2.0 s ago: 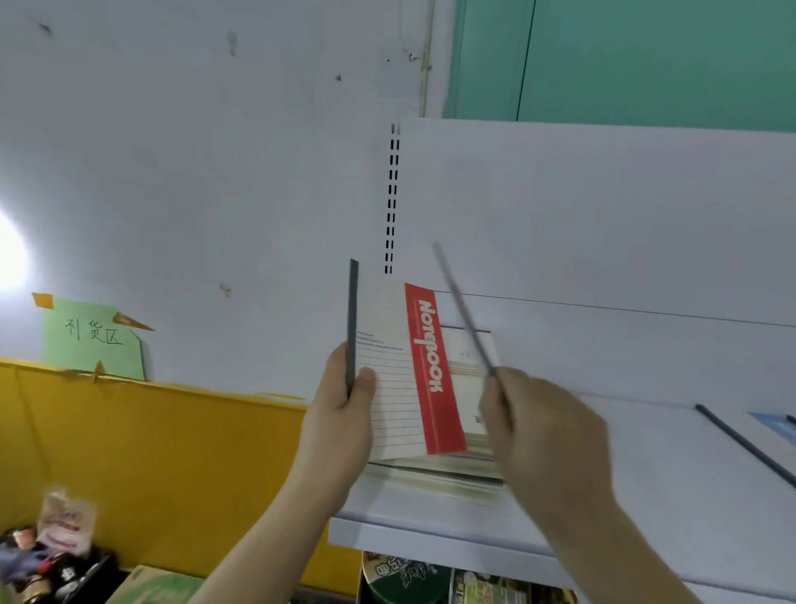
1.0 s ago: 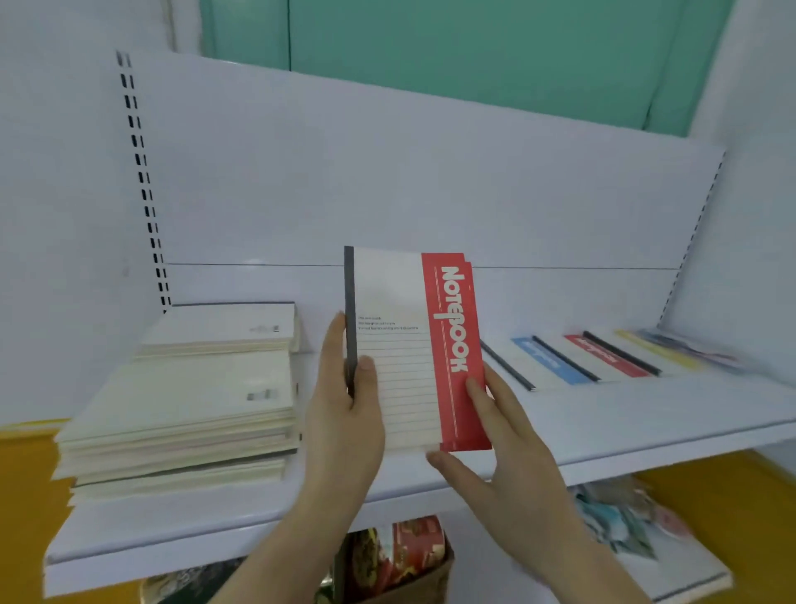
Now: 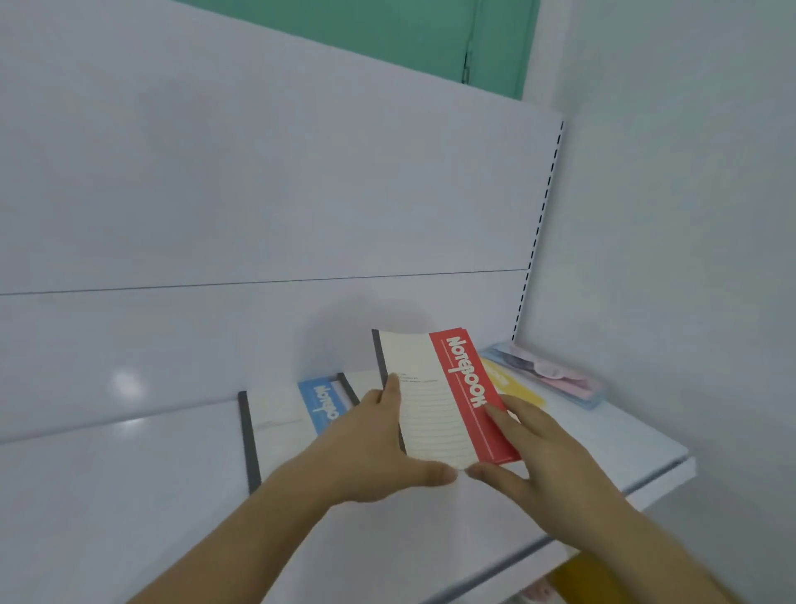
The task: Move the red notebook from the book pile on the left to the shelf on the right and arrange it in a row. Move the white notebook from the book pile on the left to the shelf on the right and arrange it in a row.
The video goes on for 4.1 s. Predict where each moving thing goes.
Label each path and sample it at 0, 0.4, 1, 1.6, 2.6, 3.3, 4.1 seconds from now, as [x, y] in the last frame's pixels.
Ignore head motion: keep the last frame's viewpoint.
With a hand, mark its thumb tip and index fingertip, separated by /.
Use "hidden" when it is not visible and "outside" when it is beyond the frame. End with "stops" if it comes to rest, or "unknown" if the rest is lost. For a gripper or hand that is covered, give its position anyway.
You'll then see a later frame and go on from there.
red-striped notebooks: [444, 399] [414, 394] [405, 402] [405, 404] [387, 398] stops
left hand: [460, 469]/[421, 372] [430, 440]/[386, 390] [406, 443]/[374, 439] [403, 442]/[375, 442] outside unknown
right hand: [465, 463]/[480, 387] [463, 427]/[442, 383] [449, 428]/[447, 418] [451, 424]/[437, 397] outside unknown

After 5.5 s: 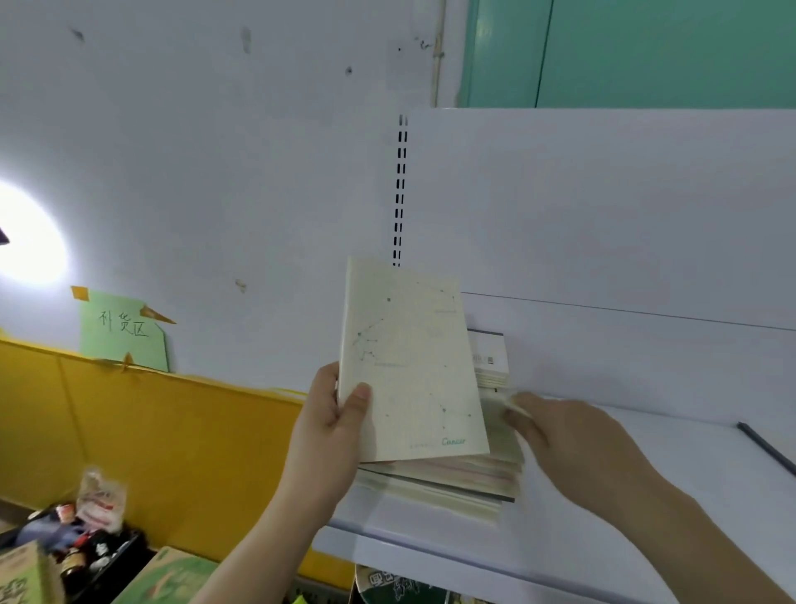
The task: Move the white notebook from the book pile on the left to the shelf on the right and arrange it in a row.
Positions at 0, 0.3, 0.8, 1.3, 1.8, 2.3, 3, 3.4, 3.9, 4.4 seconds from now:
cream-white patterned notebooks: [408, 364] [406, 351] [539, 382] [656, 404] [724, 457] [701, 472] [721, 465] [720, 464] [731, 460] [735, 458]
left hand: [360, 382]/[364, 367] [366, 370]/[368, 353] [464, 376]/[489, 364] [632, 404]/[623, 392] [709, 440]/[698, 469] [698, 445]/[654, 436] [730, 503]/[690, 455] [727, 499]/[693, 451] [759, 493]/[700, 428] [658, 480]/[609, 427]
right hand: [516, 404]/[512, 412] [633, 348]/[612, 352] [640, 429]/[605, 427] [769, 478]/[742, 450] outside [785, 477]/[776, 454] outside/[791, 489] outside/[790, 488] outside/[773, 461] [701, 533]/[650, 463]

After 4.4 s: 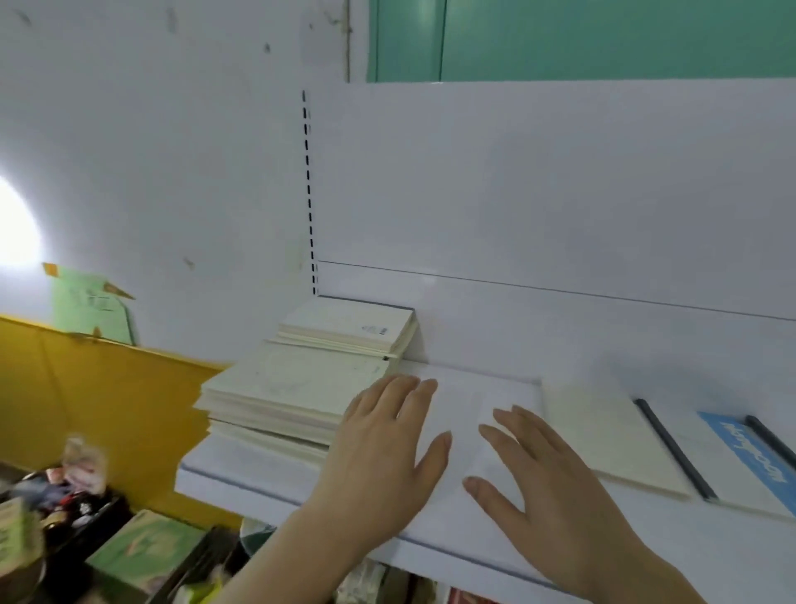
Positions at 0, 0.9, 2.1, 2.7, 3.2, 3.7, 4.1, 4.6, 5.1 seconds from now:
cream-white patterned notebooks: [298, 377] [335, 381] [295, 327] [256, 318] [306, 307] [482, 390] [632, 419] [614, 432] [618, 429]
left hand: [447, 432]/[432, 387] [270, 384]/[266, 376] [206, 317]/[214, 281] [173, 310]/[178, 277] [249, 322]/[239, 284] [423, 367]/[431, 336] [579, 393]/[574, 360] [577, 410]/[562, 412] [610, 474]/[565, 401]
right hand: [470, 479]/[475, 422] [308, 411]/[333, 426] [292, 425]/[322, 411] [360, 326]/[369, 302] [218, 400]/[240, 335] [517, 438]/[536, 385] [688, 447]/[706, 399] [657, 442]/[670, 408] [645, 478]/[659, 436]

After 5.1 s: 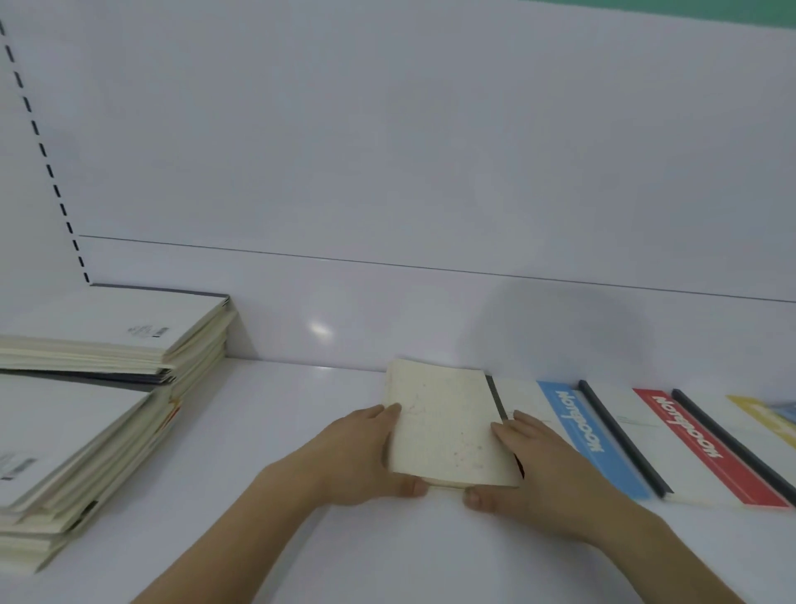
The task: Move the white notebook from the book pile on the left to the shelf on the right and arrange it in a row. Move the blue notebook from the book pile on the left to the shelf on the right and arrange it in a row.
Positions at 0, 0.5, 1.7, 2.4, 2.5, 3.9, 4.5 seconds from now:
blue-striped notebooks: [52, 430] [52, 430] [52, 430] [152, 312] [165, 318] [110, 341] [264, 398]
left hand: [431, 483]/[401, 395] [419, 478]/[407, 400] outside outside outside outside [33, 452]/[24, 366]
right hand: [463, 485]/[490, 424] [460, 476]/[487, 410] outside/[31, 415] outside outside [57, 375]/[23, 393] [229, 521]/[217, 454]

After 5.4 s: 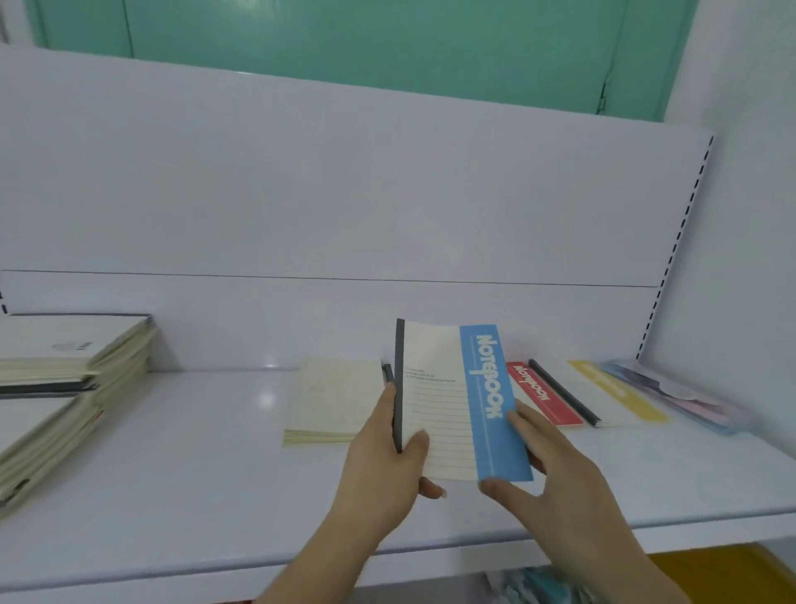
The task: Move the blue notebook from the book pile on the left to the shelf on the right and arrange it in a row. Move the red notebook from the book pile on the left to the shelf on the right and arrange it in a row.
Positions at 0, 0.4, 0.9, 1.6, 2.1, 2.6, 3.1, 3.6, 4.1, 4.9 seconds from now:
blue-striped notebooks: [458, 401] [458, 388] [438, 400] [435, 399] [419, 387] stops
red-striped notebooks: [25, 421] [25, 421] [25, 421] [25, 421] [25, 421] [25, 421] [25, 421] [25, 421] [23, 346] outside
left hand: [418, 427]/[418, 379] [458, 434]/[417, 375] [445, 431]/[408, 416] [443, 426]/[403, 415] [414, 420]/[392, 402] [184, 502]/[152, 463] outside outside outside outside
right hand: [477, 481]/[507, 400] [481, 437]/[493, 381] [466, 424]/[465, 399] [477, 418]/[459, 399] [448, 427]/[443, 408] [249, 510]/[264, 424] outside outside outside outside

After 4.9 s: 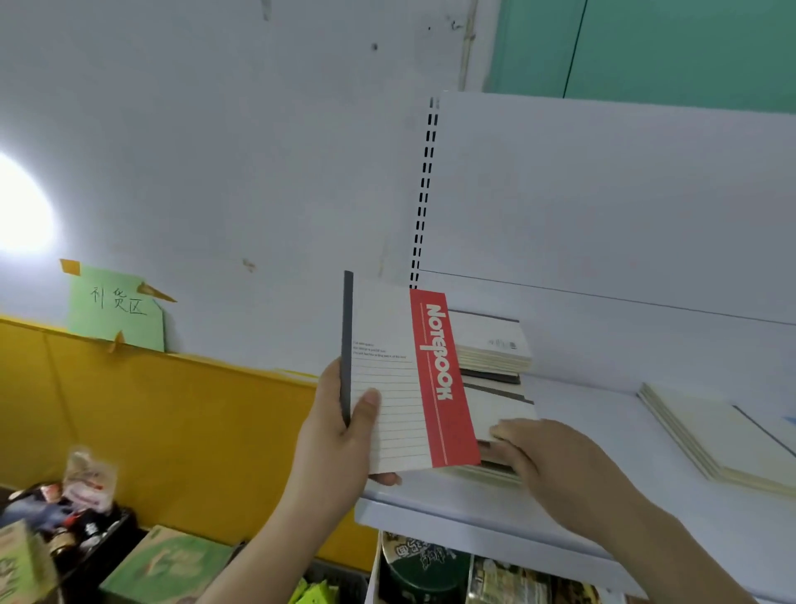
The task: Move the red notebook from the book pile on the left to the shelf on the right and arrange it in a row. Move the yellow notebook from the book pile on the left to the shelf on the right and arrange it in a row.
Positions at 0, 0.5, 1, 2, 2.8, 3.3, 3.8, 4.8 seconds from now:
red-striped notebooks: [405, 376] [484, 352] [527, 390] outside outside outside outside outside
left hand: [375, 391]/[363, 353] [394, 377]/[390, 342] [495, 408]/[487, 365] outside outside outside outside outside
right hand: [495, 433]/[502, 458] [623, 362]/[597, 374] [604, 420]/[569, 441] outside outside outside outside outside

